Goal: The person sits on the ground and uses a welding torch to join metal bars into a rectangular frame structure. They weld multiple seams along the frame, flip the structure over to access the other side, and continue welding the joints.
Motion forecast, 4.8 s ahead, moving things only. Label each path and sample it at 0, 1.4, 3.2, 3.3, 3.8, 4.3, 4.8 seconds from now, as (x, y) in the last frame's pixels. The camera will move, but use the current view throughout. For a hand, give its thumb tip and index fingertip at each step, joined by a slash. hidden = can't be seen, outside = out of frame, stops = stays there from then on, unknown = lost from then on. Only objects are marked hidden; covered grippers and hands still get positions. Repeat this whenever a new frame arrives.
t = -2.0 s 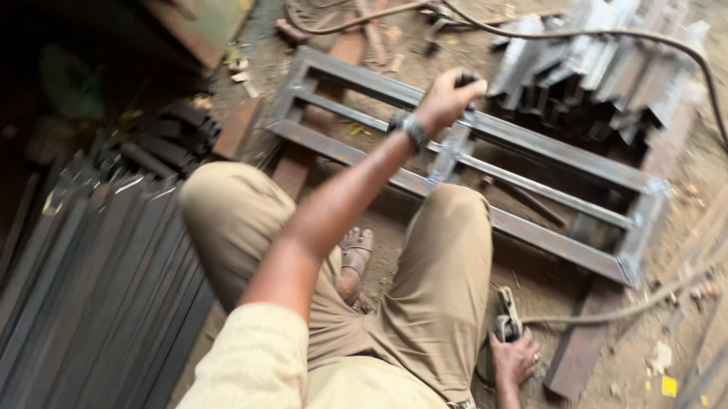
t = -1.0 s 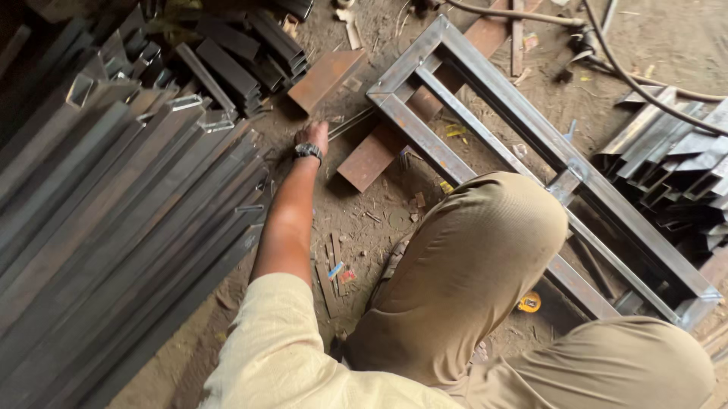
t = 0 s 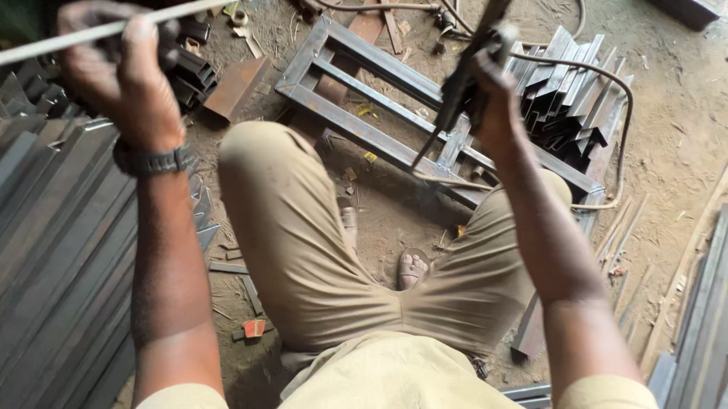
welding electrode holder with cable: (478, 62) (435, 153) (426, 223) stops
thin welding rod: (114, 30) (363, 52) hidden (420, 161) (418, 163) (422, 171) (421, 162)
left hand: (147, 25)/(140, 24) (385, 75)/(382, 84) unknown
right hand: (480, 62)/(466, 62) (436, 164)/(430, 156) (388, 254)/(446, 230) stops

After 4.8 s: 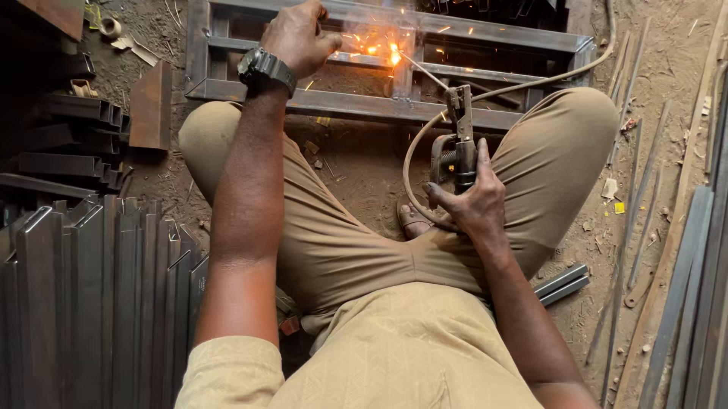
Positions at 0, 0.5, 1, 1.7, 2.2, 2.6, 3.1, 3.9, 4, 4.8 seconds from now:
welding electrode holder with cable: (461, 141) (459, 144) (459, 145) (461, 144) (460, 144) (460, 142) (460, 142) (463, 142) (475, 137) outside
thin welding rod: (424, 72) (421, 77) (427, 84) (422, 79) (420, 80) (430, 87) (420, 80) (435, 87) (429, 60) outside
left hand: (340, 40)/(322, 12) (341, 41)/(320, 20) (342, 44)/(324, 16) (341, 43)/(321, 18) (341, 44)/(321, 20) (339, 46)/(323, 19) (339, 45)/(319, 20) (343, 46)/(325, 20) (343, 48)/(324, 21) (394, 46)/(371, 44)
right hand: (426, 188)/(487, 138) (428, 189)/(486, 142) (427, 191)/(486, 143) (431, 189)/(488, 142) (429, 189)/(486, 143) (430, 189)/(487, 141) (431, 189)/(488, 141) (434, 189)/(491, 141) (436, 183)/(497, 135) (372, 40)/outside

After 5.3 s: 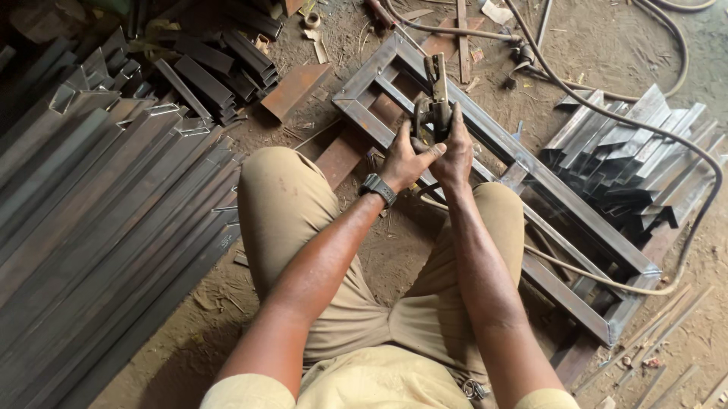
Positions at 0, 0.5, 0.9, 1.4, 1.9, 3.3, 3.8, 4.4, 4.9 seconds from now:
left hand: (444, 147)/(422, 123) (444, 153)/(412, 113) (444, 152)/(411, 109) (445, 152)/(414, 109) (446, 152)/(415, 112) (447, 149)/(416, 102) (443, 149)/(413, 107) (444, 150)/(416, 105) (442, 149)/(409, 108)

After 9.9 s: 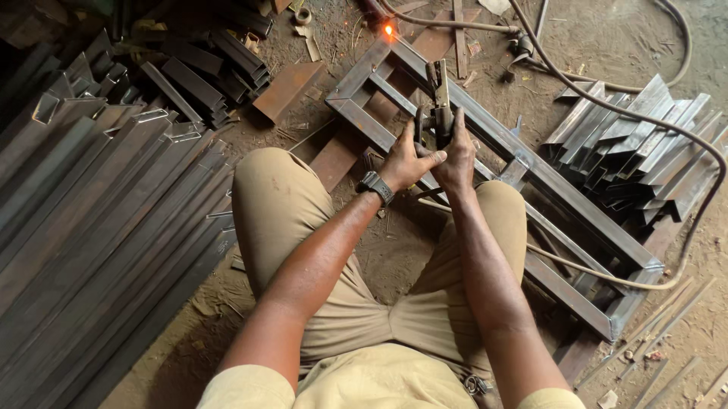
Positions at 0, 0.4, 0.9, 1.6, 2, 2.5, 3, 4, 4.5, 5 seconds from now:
left hand: (442, 155)/(415, 119) (442, 155)/(421, 124) (441, 156)/(421, 113) (443, 154)/(420, 121) (445, 153)/(419, 115) (444, 154)/(422, 120) (445, 154)/(420, 114) (444, 154)/(426, 111) (445, 153)/(426, 120) (446, 156)/(430, 119)

